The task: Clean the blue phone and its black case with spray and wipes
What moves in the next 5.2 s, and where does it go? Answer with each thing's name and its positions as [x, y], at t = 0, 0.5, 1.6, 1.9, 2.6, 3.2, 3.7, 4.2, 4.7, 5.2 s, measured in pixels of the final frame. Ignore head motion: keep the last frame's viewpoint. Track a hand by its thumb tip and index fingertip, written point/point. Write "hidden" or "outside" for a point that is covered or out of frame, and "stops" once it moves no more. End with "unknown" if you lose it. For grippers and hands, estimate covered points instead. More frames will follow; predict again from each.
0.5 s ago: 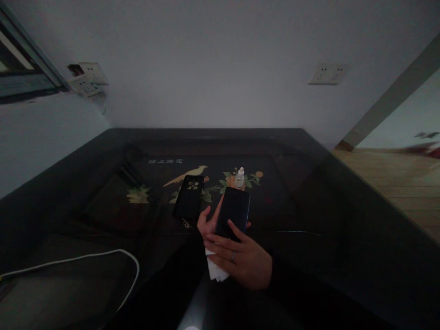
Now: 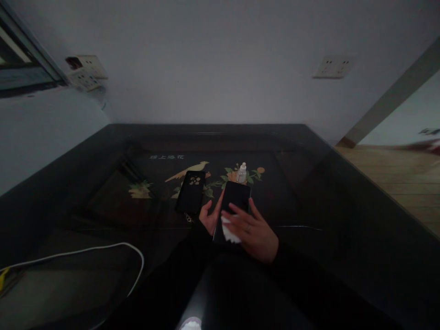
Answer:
blue smartphone: [232, 213] [226, 211] [231, 215] [237, 221] stops
white wipe: [231, 228] [240, 229] [232, 244] [260, 199] [243, 219] [231, 236] [234, 224] [224, 245] [248, 211] [241, 211]
left hand: [212, 201]/[228, 194] [208, 200]/[221, 192] [214, 203]/[228, 195] [221, 204]/[233, 197] [220, 204]/[234, 197] [220, 207]/[235, 202] unknown
right hand: [236, 238]/[221, 230] [244, 241]/[229, 228] [238, 253]/[225, 239] [263, 208]/[252, 194] [248, 226]/[235, 215] [239, 239]/[226, 229] [244, 222]/[231, 211] [231, 246]/[217, 234] [253, 219]/[244, 204] [246, 223]/[236, 205]

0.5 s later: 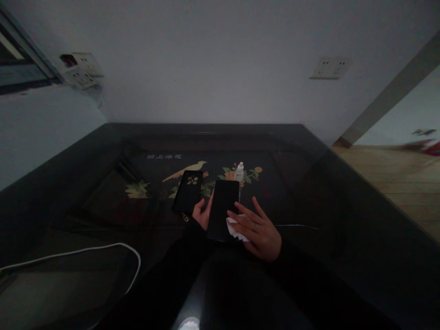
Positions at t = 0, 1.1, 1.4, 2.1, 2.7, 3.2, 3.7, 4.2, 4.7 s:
blue smartphone: [224, 210] [229, 215] [235, 220] stops
white wipe: [238, 228] [230, 243] [257, 198] [241, 219] [229, 235] [232, 223] [221, 244] [245, 210] [239, 210]
left hand: [205, 199]/[219, 192] [212, 202]/[227, 194] [219, 203]/[231, 196] [218, 204]/[232, 196] [218, 206]/[233, 201] unknown
right hand: [242, 240]/[227, 227] [236, 252]/[223, 238] [261, 207]/[250, 193] [246, 225]/[233, 214] [237, 238]/[224, 228] [241, 221]/[229, 210] [228, 245]/[215, 233] [250, 218]/[241, 203] [244, 222]/[234, 205]

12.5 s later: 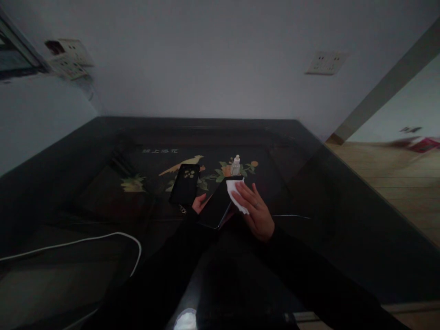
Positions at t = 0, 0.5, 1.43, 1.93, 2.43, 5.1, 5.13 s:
blue smartphone: [221, 203] [222, 203] [230, 212] [229, 212] [228, 212] [226, 217] [225, 217]
white wipe: [238, 195] [239, 194] [252, 185] [240, 198] [264, 186] [218, 217] [217, 217]
left hand: [208, 195]/[224, 190] [208, 195]/[224, 190] [217, 197]/[235, 193] unknown
right hand: [243, 212]/[233, 194] [245, 208]/[237, 190] [258, 188]/[248, 186] [247, 204]/[235, 200] [275, 185]/[264, 183] [225, 228]/[212, 213] [224, 231]/[211, 216]

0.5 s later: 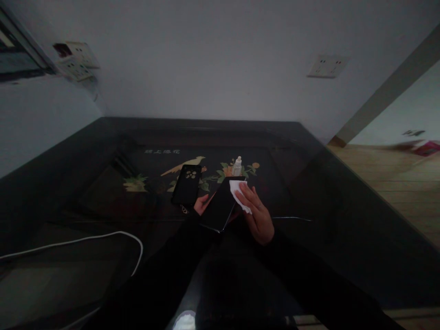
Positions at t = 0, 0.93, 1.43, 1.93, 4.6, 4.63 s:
blue smartphone: [223, 204] [231, 213] [230, 213] [229, 213] [227, 218] [226, 218]
white wipe: [240, 195] [253, 186] [242, 198] [266, 187] [219, 217] [218, 217]
left hand: [209, 195]/[225, 191] [219, 198]/[236, 194] unknown
right hand: [246, 209]/[238, 191] [260, 189]/[249, 187] [248, 205]/[236, 200] [276, 187]/[265, 184] [226, 229]/[213, 214] [225, 231]/[212, 216]

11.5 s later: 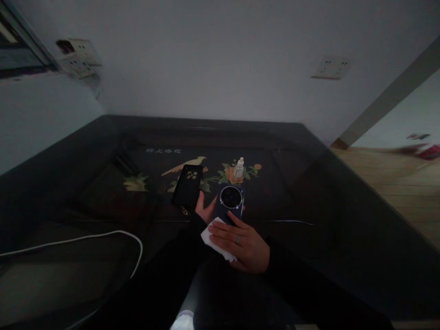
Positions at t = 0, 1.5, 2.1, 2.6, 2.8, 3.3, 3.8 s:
blue smartphone: hidden [222, 211] [215, 206] [215, 206] [211, 203] [216, 209] [216, 208]
white wipe: [217, 239] [216, 246] [227, 232] [219, 238] [230, 231] [230, 220] [234, 223]
right hand: [224, 258]/[211, 237] [226, 263]/[209, 244] [234, 252]/[220, 234] [227, 259]/[212, 238] [237, 250]/[223, 230] [237, 240]/[224, 220] [241, 242]/[229, 222]

